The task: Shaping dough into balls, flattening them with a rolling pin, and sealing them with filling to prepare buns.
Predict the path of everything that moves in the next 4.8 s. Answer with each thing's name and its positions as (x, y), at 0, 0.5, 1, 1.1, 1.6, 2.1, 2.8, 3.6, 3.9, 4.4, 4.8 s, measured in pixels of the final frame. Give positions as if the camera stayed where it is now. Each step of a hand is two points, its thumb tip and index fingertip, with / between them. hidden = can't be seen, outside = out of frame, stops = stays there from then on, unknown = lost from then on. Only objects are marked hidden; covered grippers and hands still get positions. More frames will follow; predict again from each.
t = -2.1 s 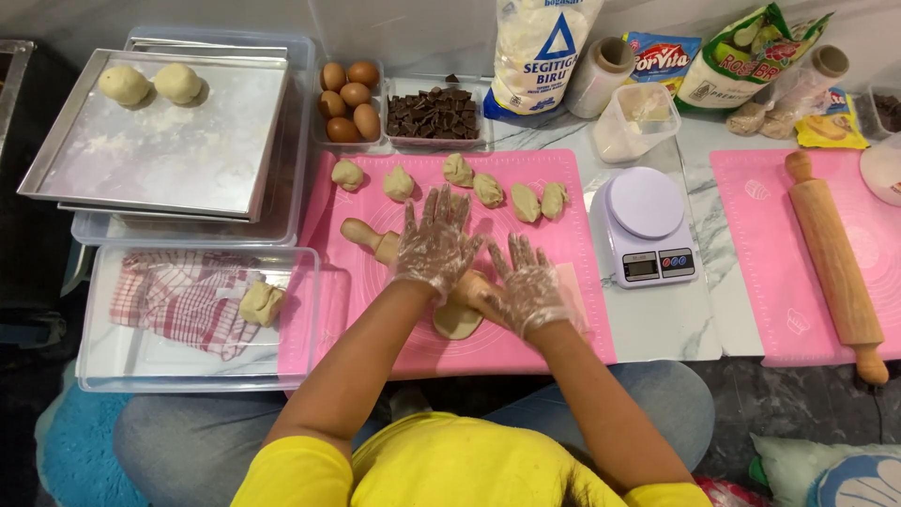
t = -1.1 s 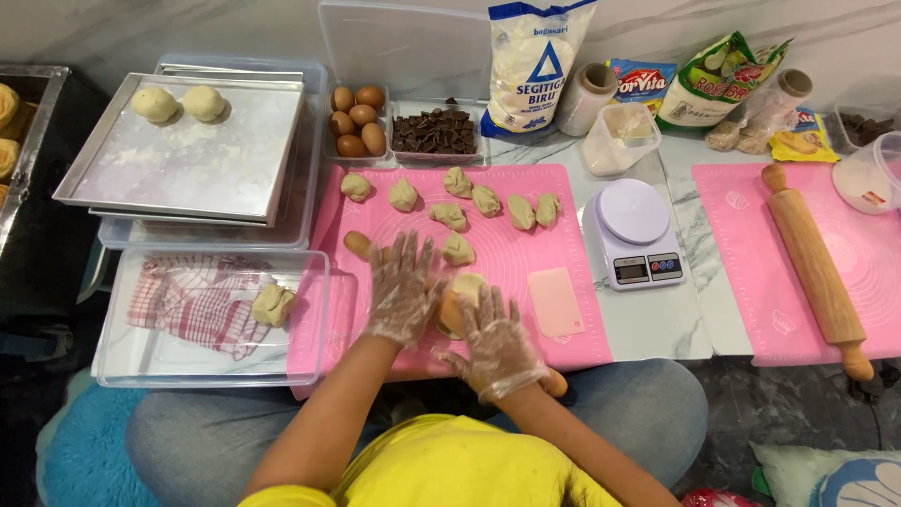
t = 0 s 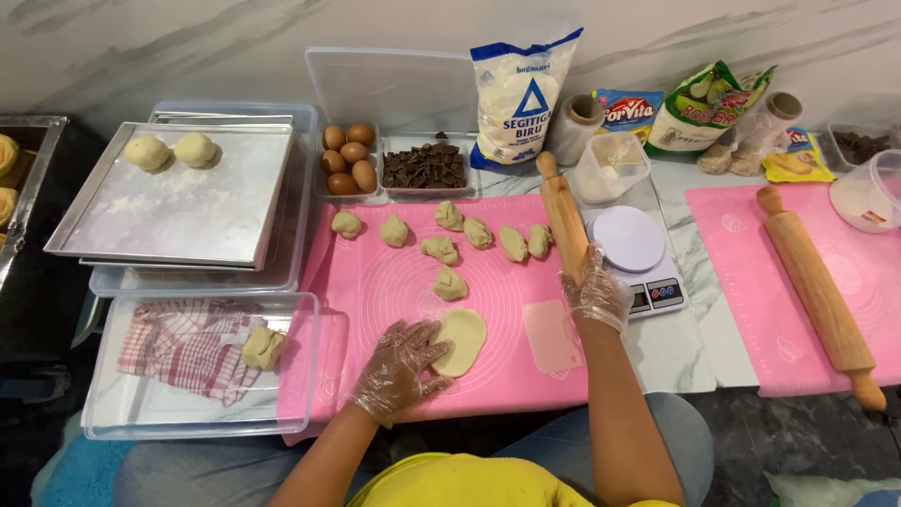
piece of pale dough: (458, 342) (453, 334) (444, 321) (444, 321) (446, 321) (446, 322) (448, 326) (445, 327) (443, 326) (438, 329) (447, 338)
dark chocolate pieces: hidden hidden hidden hidden hidden hidden hidden (443, 149) (469, 239) (457, 332) (461, 328)
left hand: (448, 385)/(447, 341) (449, 378)/(448, 343) (452, 370)/(448, 333) (451, 371)/(448, 335) (453, 372)/(450, 335) (454, 371)/(451, 334) (457, 372)/(452, 336) (458, 371)/(454, 334) (455, 373)/(450, 331) (444, 359)/(436, 322) (450, 372)/(438, 336)
right hand: (563, 278)/(592, 249) (535, 246)/(551, 224) (441, 177)/(439, 151) (431, 172)/(431, 150) (418, 165)/(410, 154) (442, 134)/(443, 132) (443, 168)/(443, 170) (443, 159)/(446, 153) (481, 240)/(479, 237) (468, 337)/(476, 331) (466, 342)/(476, 325)

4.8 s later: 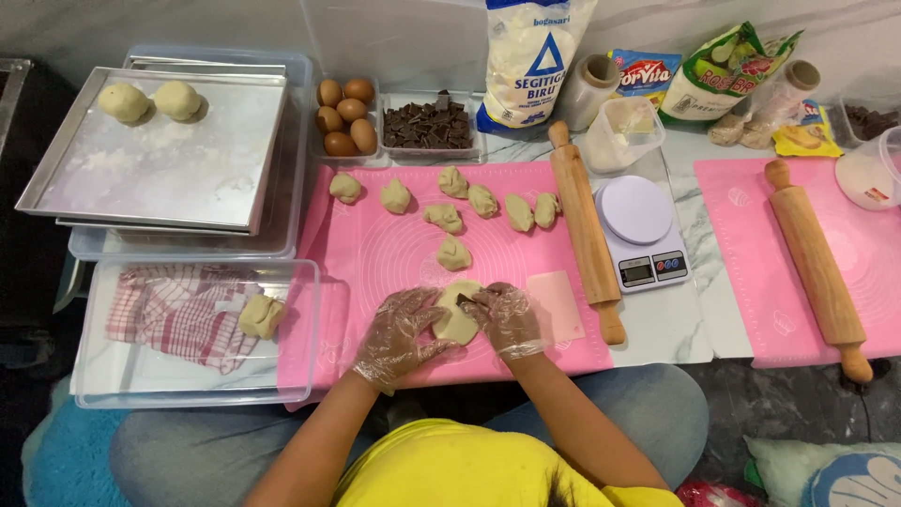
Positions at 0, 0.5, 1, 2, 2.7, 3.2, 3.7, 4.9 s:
left hand: (455, 345)/(442, 309) (453, 343)/(444, 306) (454, 332)/(446, 312) (461, 337)/(456, 309) (463, 331)/(455, 304) (459, 324)/(461, 312) (457, 320)/(456, 308) (460, 322)/(466, 314)
right hand: (468, 314)/(478, 297) (466, 320)/(459, 301) (470, 307)/(462, 297) (469, 314)/(459, 301) (480, 299)/(472, 287) (473, 295)/(471, 283) (467, 308)/(464, 300) (488, 302)/(486, 298)

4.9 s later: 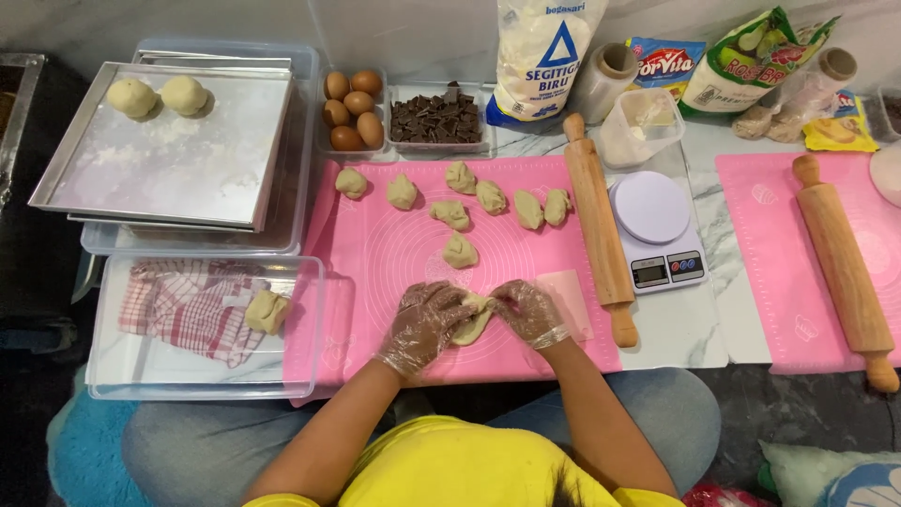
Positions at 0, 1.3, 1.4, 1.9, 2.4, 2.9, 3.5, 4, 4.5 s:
right hand: (495, 303)/(493, 299) (484, 324)/(486, 317) (483, 323)/(486, 315) (477, 317)/(479, 311) (477, 336)/(479, 329) (470, 319)/(475, 311) (464, 324)/(472, 320) (469, 319)/(468, 311) (446, 316)/(454, 329)

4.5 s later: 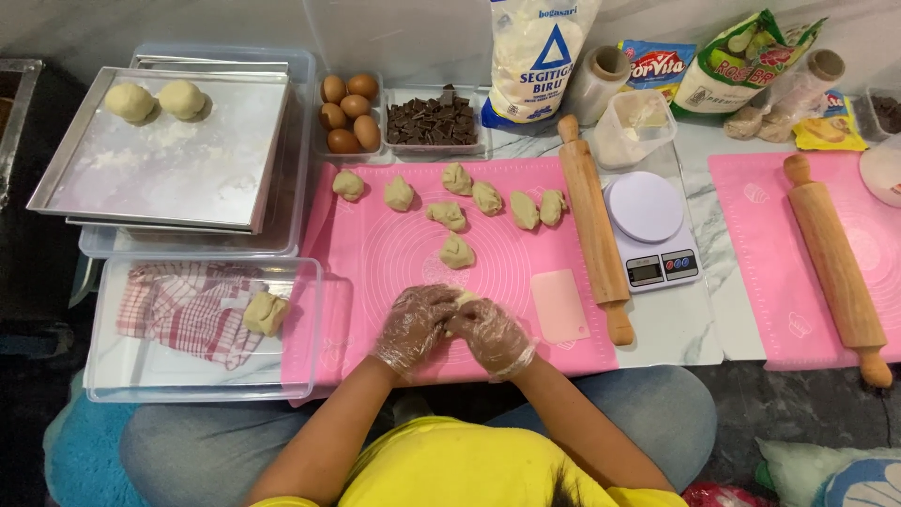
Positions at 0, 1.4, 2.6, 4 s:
left hand: (452, 322)/(457, 312) (431, 320)/(440, 303) (462, 321)/(453, 310) (462, 324)/(457, 315)
right hand: (444, 316)/(452, 328) (459, 317)/(460, 311) (471, 318)/(476, 301) (468, 314)/(469, 290)

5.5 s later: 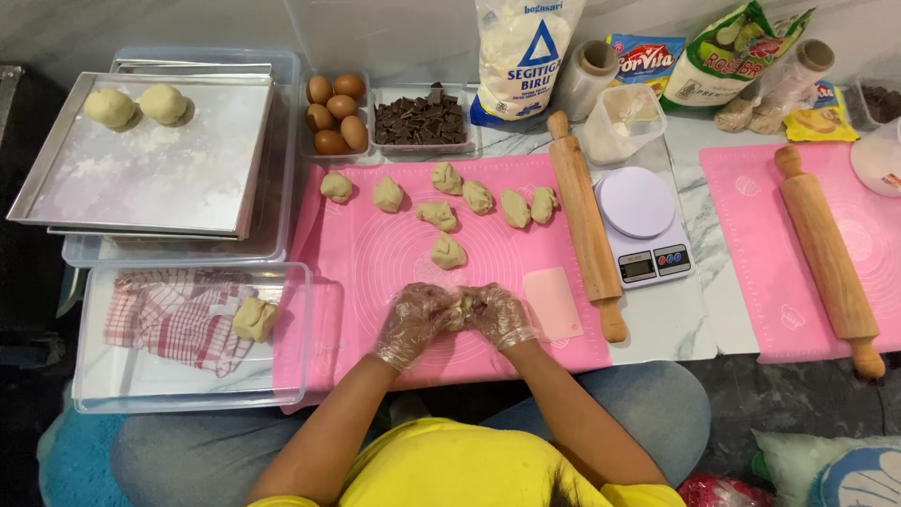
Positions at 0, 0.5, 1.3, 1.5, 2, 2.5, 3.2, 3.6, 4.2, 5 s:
piece of pale dough: (459, 308) (460, 305) (452, 307) (452, 309) (453, 308) (489, 286) (499, 296) (475, 307) (474, 305) (463, 308)
left hand: (456, 317)/(455, 303) (456, 326)/(453, 311) (427, 308)/(437, 275) (404, 300)/(418, 272) (408, 304)/(421, 275) (410, 302)/(423, 276) (452, 273)/(465, 256) (453, 275)/(472, 264) (434, 274)/(467, 260) (435, 274)/(462, 263)
right hand: (462, 316)/(466, 292) (464, 318)/(461, 278) (470, 306)/(466, 282) (441, 324)/(438, 283) (447, 326)/(438, 292) (498, 272)/(488, 267) (534, 262)/(501, 272) (507, 277)/(504, 254) (491, 281)/(480, 277) (483, 288)/(487, 258)

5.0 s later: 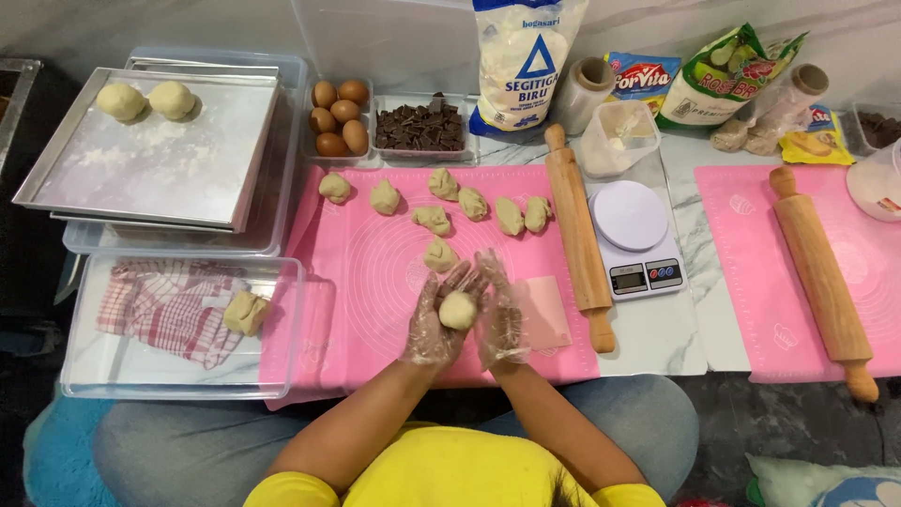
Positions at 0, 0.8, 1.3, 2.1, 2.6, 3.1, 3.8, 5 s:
piece of pale dough: (458, 310) (447, 309) (436, 334) (447, 319) (458, 337) (456, 328) (452, 314) (437, 301)
left hand: (430, 275)/(458, 266) (429, 278)/(453, 270) (393, 284)/(429, 263) (424, 281)/(464, 275) (465, 305)/(497, 303) (459, 310)/(487, 299) (432, 275)/(466, 276) (415, 279)/(442, 269)
right hand: (477, 290)/(482, 260) (468, 270)/(465, 276) (432, 342)/(427, 318) (469, 315)/(464, 284) (445, 314)/(425, 282) (443, 344)/(425, 295) (490, 314)/(452, 276) (514, 323)/(483, 290)

